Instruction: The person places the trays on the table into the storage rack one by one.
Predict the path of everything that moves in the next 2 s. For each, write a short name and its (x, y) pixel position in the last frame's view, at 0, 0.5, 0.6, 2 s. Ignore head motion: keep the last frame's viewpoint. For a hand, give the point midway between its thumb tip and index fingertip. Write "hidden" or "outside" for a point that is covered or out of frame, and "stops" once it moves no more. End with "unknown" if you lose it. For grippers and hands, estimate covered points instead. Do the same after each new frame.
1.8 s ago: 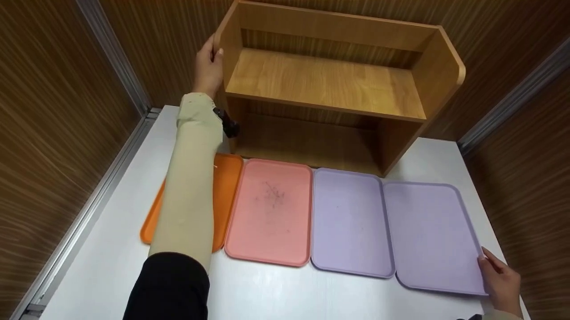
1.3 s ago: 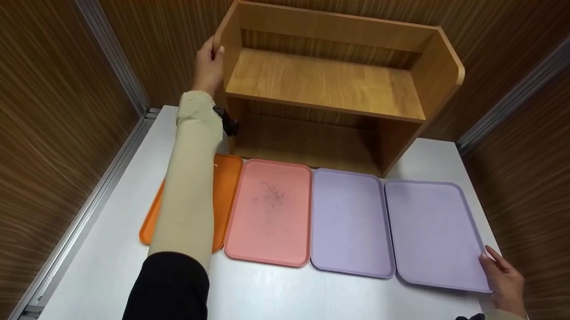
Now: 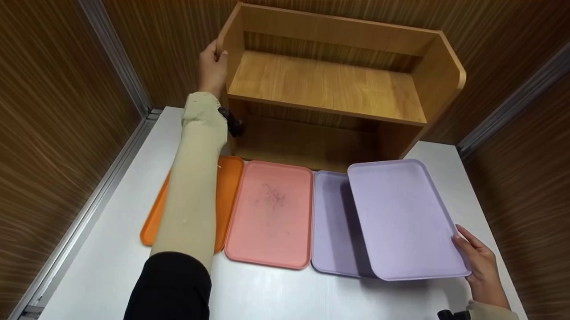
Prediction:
lavender plastic tray: (403, 218) (393, 221) (391, 221) (353, 205)
right hand: (458, 228) (447, 228) (445, 227) (414, 200)

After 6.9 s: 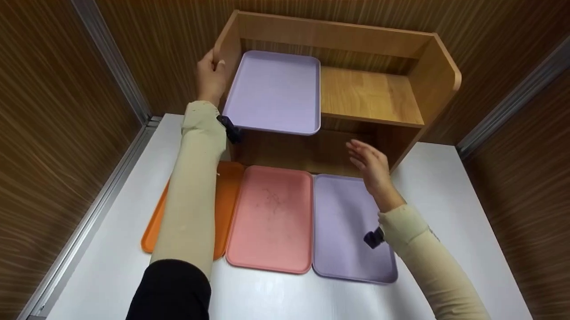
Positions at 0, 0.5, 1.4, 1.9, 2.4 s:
right hand: (359, 141) (382, 179) (394, 214) (392, 224) (395, 225)

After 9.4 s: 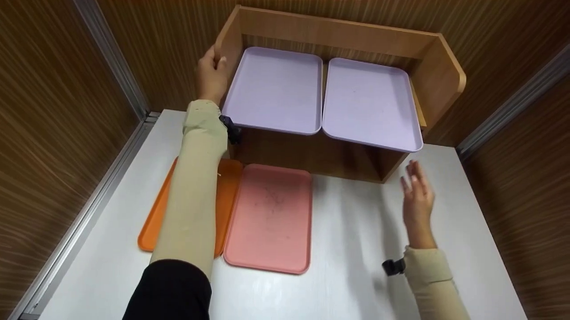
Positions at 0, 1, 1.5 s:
right hand: (417, 167) (321, 210) (318, 222)

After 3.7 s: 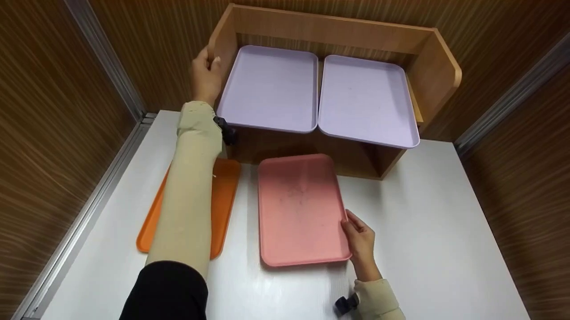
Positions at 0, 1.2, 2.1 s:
scuffed pink tray: (301, 209) (346, 159) (348, 159)
right hand: (350, 212) (389, 166) (389, 163)

